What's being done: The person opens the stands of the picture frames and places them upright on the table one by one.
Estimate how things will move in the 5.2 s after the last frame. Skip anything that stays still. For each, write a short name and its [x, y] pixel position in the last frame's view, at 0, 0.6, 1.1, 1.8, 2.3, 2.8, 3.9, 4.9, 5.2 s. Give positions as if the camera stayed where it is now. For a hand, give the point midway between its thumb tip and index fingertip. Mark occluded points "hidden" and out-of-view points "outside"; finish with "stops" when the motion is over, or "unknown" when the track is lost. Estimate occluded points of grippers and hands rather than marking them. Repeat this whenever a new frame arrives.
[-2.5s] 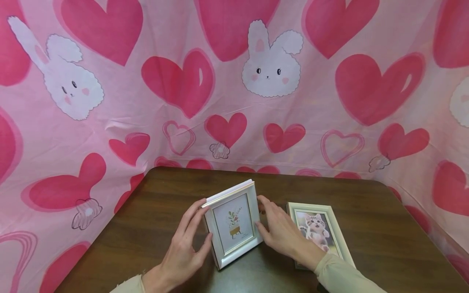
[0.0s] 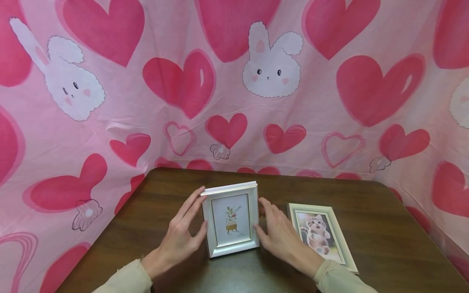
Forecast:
left hand: [206, 211] [204, 206] [204, 203] [203, 200] [202, 199] [202, 199] [222, 210] [273, 236] [278, 234]
right hand: [256, 214] [254, 216] [253, 216] [251, 216] [250, 216] [252, 218] [263, 226] [277, 235] [283, 237]

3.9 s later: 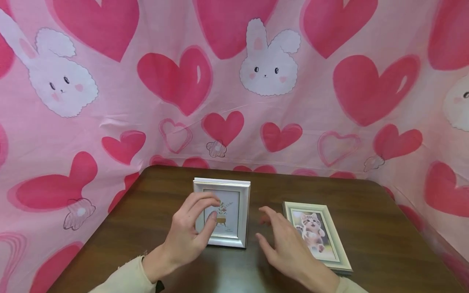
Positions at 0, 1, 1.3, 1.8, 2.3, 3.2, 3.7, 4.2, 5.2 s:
left hand: [218, 209] [270, 235] [274, 233] [280, 228] [286, 226] [291, 228] [293, 231] [296, 237] [297, 239]
right hand: [259, 224] [273, 234] [279, 235] [291, 232] [299, 231] [314, 230] [325, 232] [334, 234] [339, 240]

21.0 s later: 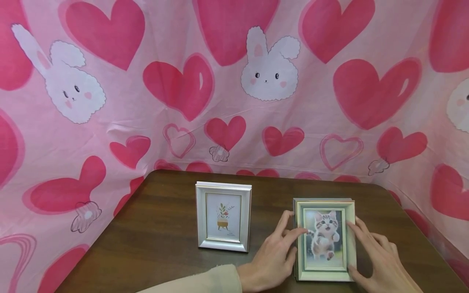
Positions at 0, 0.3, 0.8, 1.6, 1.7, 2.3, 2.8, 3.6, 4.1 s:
left hand: [304, 242] [305, 243] [305, 237] [299, 226] [299, 227] [304, 231] [304, 232] [303, 233] [308, 240]

